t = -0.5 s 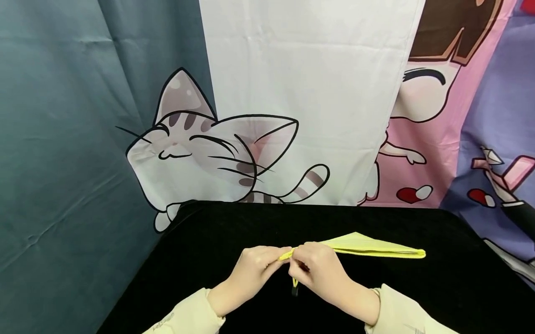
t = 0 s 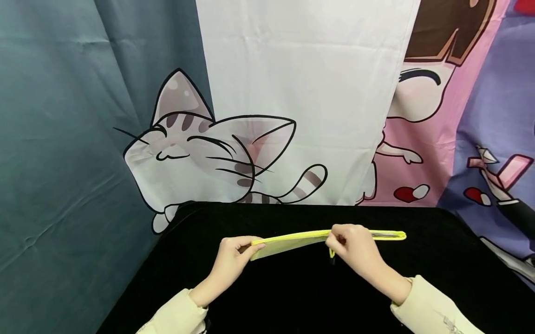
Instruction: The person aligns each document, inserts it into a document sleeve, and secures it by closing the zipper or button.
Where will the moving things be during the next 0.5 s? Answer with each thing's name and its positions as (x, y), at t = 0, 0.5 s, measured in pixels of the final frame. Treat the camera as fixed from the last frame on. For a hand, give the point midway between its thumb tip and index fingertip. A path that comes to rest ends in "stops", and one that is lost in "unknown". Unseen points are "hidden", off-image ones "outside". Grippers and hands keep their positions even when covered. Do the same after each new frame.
yellow mesh zipper document sleeve: (321, 238) (309, 235)
left hand: (265, 246) (245, 231)
right hand: (337, 243) (383, 225)

